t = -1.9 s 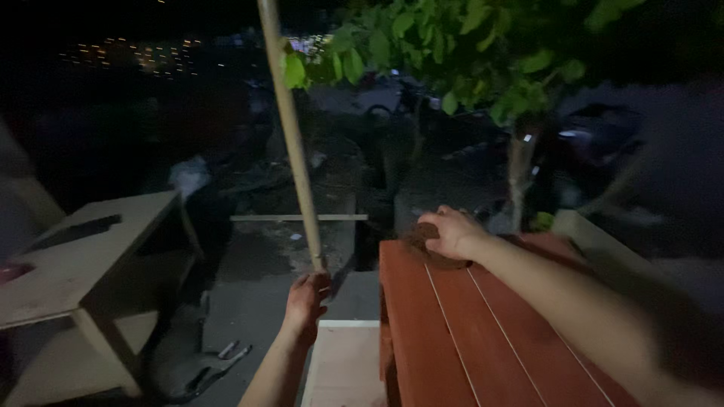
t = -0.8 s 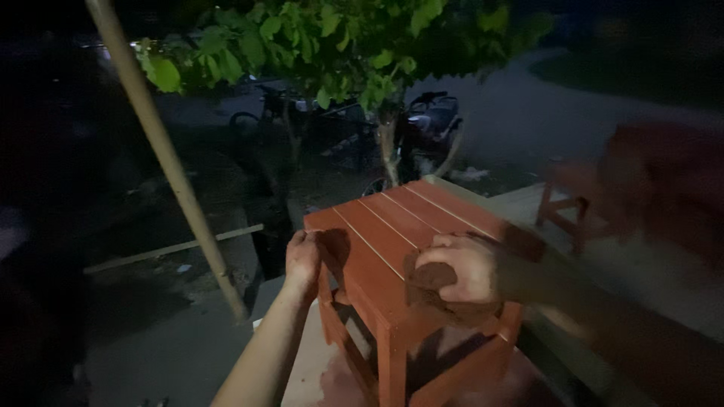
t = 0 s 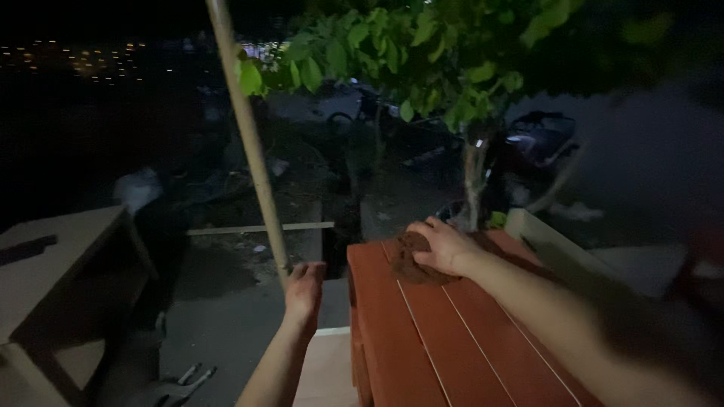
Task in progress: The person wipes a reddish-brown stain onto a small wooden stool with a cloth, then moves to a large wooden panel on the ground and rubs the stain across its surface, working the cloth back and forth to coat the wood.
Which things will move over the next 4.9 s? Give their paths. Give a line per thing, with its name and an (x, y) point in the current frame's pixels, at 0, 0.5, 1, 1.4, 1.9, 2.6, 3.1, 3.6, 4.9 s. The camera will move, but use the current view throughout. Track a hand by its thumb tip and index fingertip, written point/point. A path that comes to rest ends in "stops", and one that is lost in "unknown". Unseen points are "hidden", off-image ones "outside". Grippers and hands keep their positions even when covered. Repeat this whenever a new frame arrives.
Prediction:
brown stain-soaked cloth: (415, 257) (406, 242) (434, 285) (474, 349) (482, 316) (427, 233) (442, 247) (518, 323) (474, 245)
left hand: (315, 262)/(323, 263) (310, 274)/(317, 275) (327, 266)/(334, 270) (348, 266)/(343, 261) (355, 267)/(348, 261) (305, 269)/(307, 272) (307, 271)/(312, 276) (329, 249)/(326, 253) (313, 243)/(315, 243)
right hand: (416, 258)/(411, 228) (398, 258)/(403, 226) (429, 301)/(423, 267) (475, 377)/(459, 331) (484, 338)/(470, 300) (426, 241)/(424, 220) (443, 262)/(435, 237) (522, 348)/(503, 307) (472, 260)/(467, 232)

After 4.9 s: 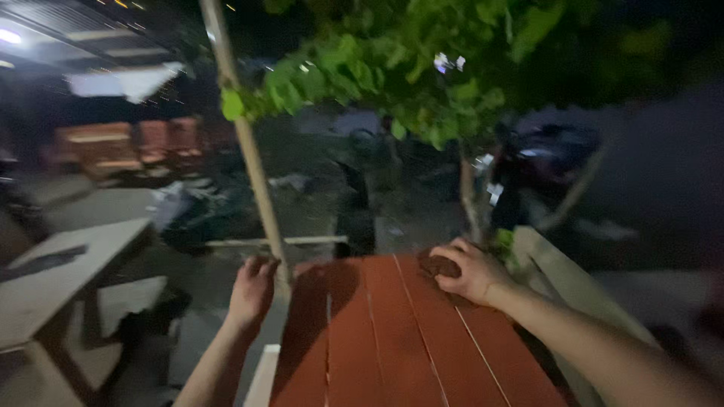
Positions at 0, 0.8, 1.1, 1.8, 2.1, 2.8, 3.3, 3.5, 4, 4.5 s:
brown stain-soaked cloth: (441, 266) (434, 262) (467, 313) (509, 343) (464, 282) (436, 248) (485, 303) (513, 329) (492, 353) outside
left hand: (274, 259)/(280, 259) (249, 285)/(247, 284) (275, 272)/(275, 267) (317, 257)/(315, 255) (272, 275)/(271, 274) (250, 294)/(250, 292) (265, 310)/(264, 317) (275, 321)/(275, 321) (278, 326)/(299, 337) (252, 350)/(313, 350)
right hand: (437, 280)/(436, 251) (430, 274)/(433, 247) (469, 334)/(461, 296) (517, 364)/(503, 314) (467, 293)/(471, 264) (431, 256)/(435, 231) (488, 319)/(485, 286) (518, 346)/(515, 304) outside/(470, 388) outside

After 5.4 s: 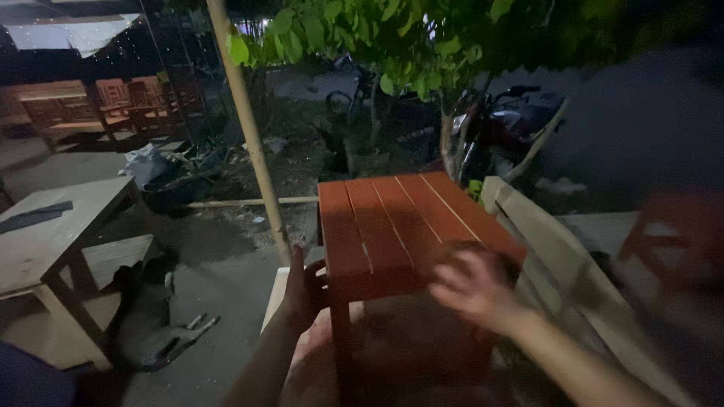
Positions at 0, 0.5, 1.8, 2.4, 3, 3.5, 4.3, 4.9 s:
brown stain-soaked cloth: (458, 263) (400, 278) (525, 269) (342, 271) (544, 274) (473, 332) (402, 358) (376, 363)
left hand: (294, 244)/(333, 259) (293, 249)/(334, 262) (288, 253)/(328, 264) (269, 265)/(326, 273) (279, 270)/(330, 271) (283, 295)/(316, 296) (255, 337)/(292, 345) (264, 328)/(296, 337)
right hand: (457, 297)/(433, 286) (396, 313)/(372, 314) (548, 300)/(509, 294) (351, 322)/(326, 313) (557, 320)/(531, 289) (496, 358)/(454, 325) (414, 370)/(395, 332) (377, 380)/(375, 339)

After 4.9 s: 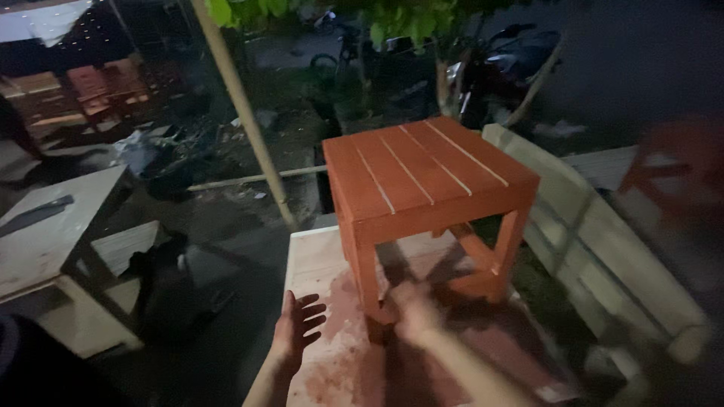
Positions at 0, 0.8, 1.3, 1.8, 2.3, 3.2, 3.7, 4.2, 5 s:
reddish-brown slatted wooden stool: (422, 206) (422, 206) (422, 206) (422, 206) (422, 206) (422, 206) (422, 206) (423, 201) (522, 172)
brown stain-soaked cloth: (402, 305) (499, 303) (397, 332) (465, 300) (460, 299) (463, 343) stops
left hand: (289, 288)/(321, 293) (303, 294)/(330, 297) (275, 307)/(304, 308) (306, 290)/(333, 294) (275, 295)/(307, 298) (294, 246)/(321, 248) (291, 214)/(306, 222) (281, 177)/(312, 194) (338, 157)/(371, 150)
right hand: (401, 323)/(395, 287) (501, 286)/(538, 290) (380, 311)/(391, 313) (479, 274)/(470, 279) (442, 275)/(435, 280) (461, 313)/(461, 294) (536, 170)/(528, 185) (514, 124)/(486, 154) (713, 98)/(618, 132)

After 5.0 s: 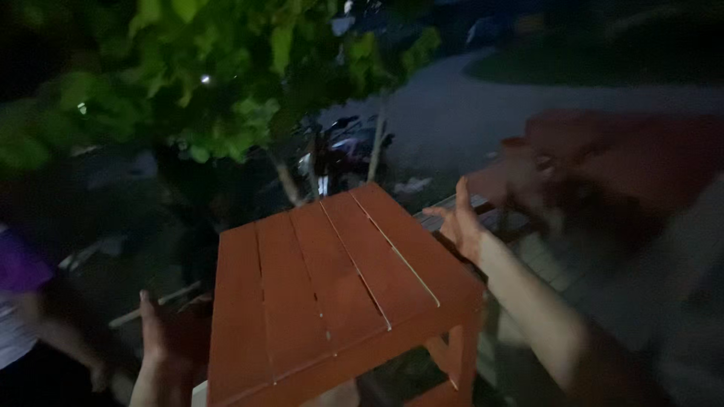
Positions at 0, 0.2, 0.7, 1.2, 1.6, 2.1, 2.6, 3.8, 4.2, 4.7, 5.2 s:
reddish-brown slatted wooden stool: (334, 300) (415, 280) (513, 253) (559, 197) (594, 188) (559, 243) (550, 267) (591, 256) (591, 256) hidden hidden
left hand: (135, 329)/(191, 297) (256, 345)/(248, 294) (357, 303)/(339, 263) (390, 201)/(390, 200) (451, 181)/(457, 203) (461, 258)/(471, 280) (464, 280)/(466, 300) (393, 404)/(368, 403) outside outside outside
right hand: (466, 179)/(424, 210) (522, 163)/(467, 194) (597, 157)/(528, 189) (628, 121)/(563, 155) (622, 129)/(578, 162) (565, 212)/(564, 208) (549, 216)/(538, 225) (422, 251)/(391, 279) (348, 306)/(316, 346) outside outside

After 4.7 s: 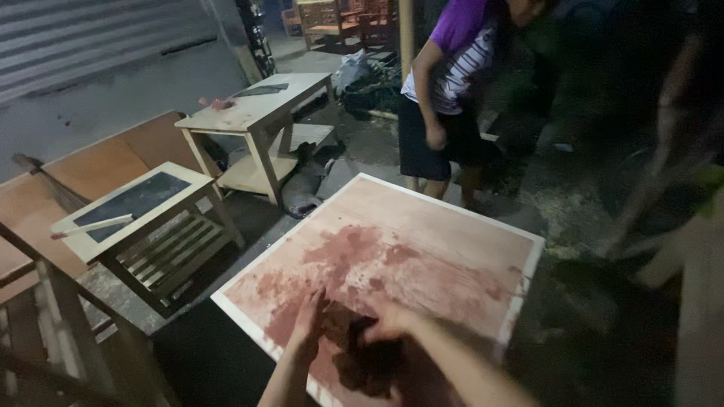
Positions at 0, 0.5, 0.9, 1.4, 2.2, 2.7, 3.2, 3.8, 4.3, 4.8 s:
brown stain-soaked cloth: (364, 350) (392, 281) (438, 296) (479, 307) (536, 267) (509, 349) (519, 314) (518, 240) (494, 314) outside
left hand: (323, 283)/(326, 282) (340, 275)/(341, 273) (370, 294)/(368, 276) (413, 297)/(411, 272) (423, 298)/(416, 270) (426, 285)/(419, 260) (425, 290)/(417, 265) (402, 309)/(387, 287) (385, 358)/(371, 331) (362, 382)/(343, 359)
right hand: (360, 342)/(352, 290) (392, 264)/(399, 255) (401, 312)/(419, 301) (440, 321)/(466, 312) (506, 282)/(538, 267) (475, 357)/(508, 354) (486, 322)/(514, 314) (502, 246)/(524, 235) (465, 321)/(484, 309) outside/(408, 404)

